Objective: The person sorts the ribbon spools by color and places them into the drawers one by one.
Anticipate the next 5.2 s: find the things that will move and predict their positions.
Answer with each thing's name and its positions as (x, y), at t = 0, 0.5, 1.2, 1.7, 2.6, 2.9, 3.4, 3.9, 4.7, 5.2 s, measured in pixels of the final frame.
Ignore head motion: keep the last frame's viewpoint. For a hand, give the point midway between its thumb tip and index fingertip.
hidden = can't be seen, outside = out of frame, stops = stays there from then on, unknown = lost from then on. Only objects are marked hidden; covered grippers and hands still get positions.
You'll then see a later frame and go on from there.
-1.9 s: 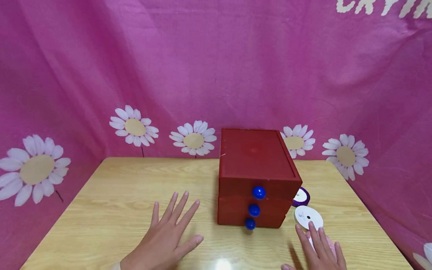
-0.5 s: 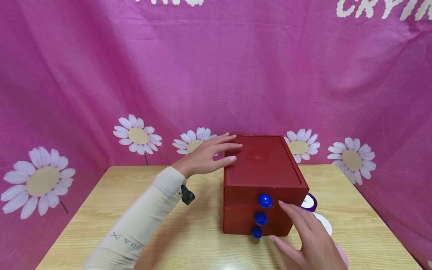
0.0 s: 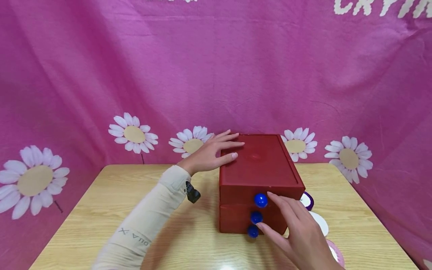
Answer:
red top drawer with blue knob: (261, 197) (261, 197) (260, 196) (261, 198) (263, 205) (264, 208) (265, 211) (266, 215) (266, 220) (266, 223)
right hand: (263, 207) (260, 202) (260, 202) (261, 204) (263, 215) (264, 219) (265, 227) (267, 235) (265, 244) (264, 248)

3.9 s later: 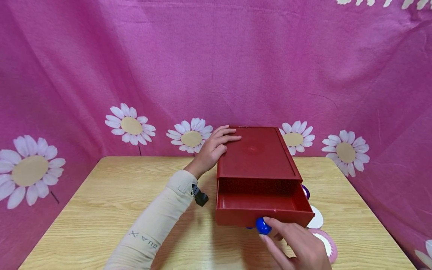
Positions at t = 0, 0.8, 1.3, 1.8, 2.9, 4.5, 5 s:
red top drawer with blue knob: (263, 208) (263, 213) (263, 215) (263, 218) stops
right hand: (263, 227) (262, 235) (261, 240) (261, 244) (262, 249) unknown

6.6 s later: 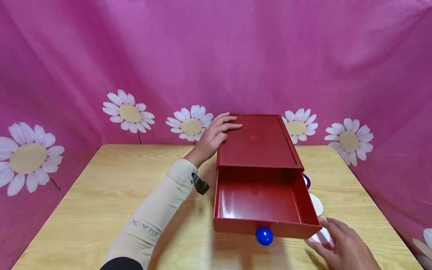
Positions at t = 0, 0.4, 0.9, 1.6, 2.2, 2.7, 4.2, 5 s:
pink ribbon spool: (322, 235) (322, 235) (321, 235) (321, 237) (322, 236) (325, 234) (335, 206) (319, 183)
right hand: (310, 228) (310, 228) (309, 229) (309, 228) (311, 228) (311, 226) (328, 205) (313, 186)

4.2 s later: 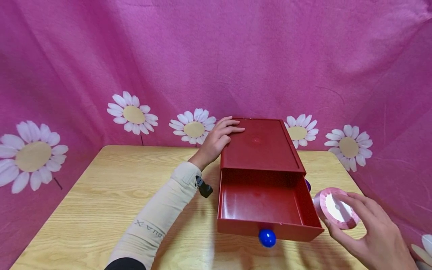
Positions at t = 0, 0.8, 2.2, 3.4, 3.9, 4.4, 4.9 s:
red top drawer with blue knob: (266, 211) (266, 211) (266, 211) (266, 211) (266, 211) (266, 211) (267, 222)
pink ribbon spool: (337, 208) (321, 186) (267, 197) stops
right hand: (330, 208) (315, 189) (264, 199) (265, 198) (280, 207) (279, 243) (269, 248)

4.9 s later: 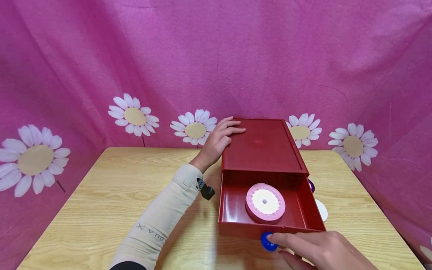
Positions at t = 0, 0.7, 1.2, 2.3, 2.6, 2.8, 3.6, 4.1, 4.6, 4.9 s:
red top drawer with blue knob: (269, 226) (268, 225) (267, 214) (264, 188) (263, 184) stops
right hand: (271, 251) (267, 246) (267, 231) (264, 195) (264, 190) (263, 188) (264, 187) (269, 189) (266, 197) (261, 202)

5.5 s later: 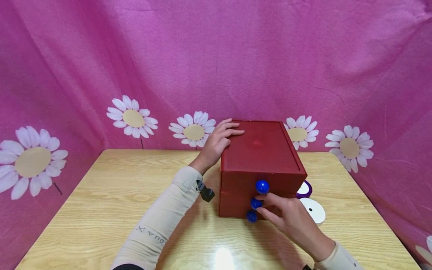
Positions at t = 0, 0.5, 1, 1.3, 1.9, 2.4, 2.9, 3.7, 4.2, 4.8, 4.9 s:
red middle drawer with blue knob: (256, 201) (256, 201) (256, 201) (256, 201) (256, 201) (256, 201) (256, 203) (257, 206) (258, 208) (259, 210) (260, 213)
right hand: (257, 204) (256, 205) (256, 205) (255, 205) (255, 205) (256, 206) (256, 207) (257, 212) (257, 217) (259, 224) (259, 227)

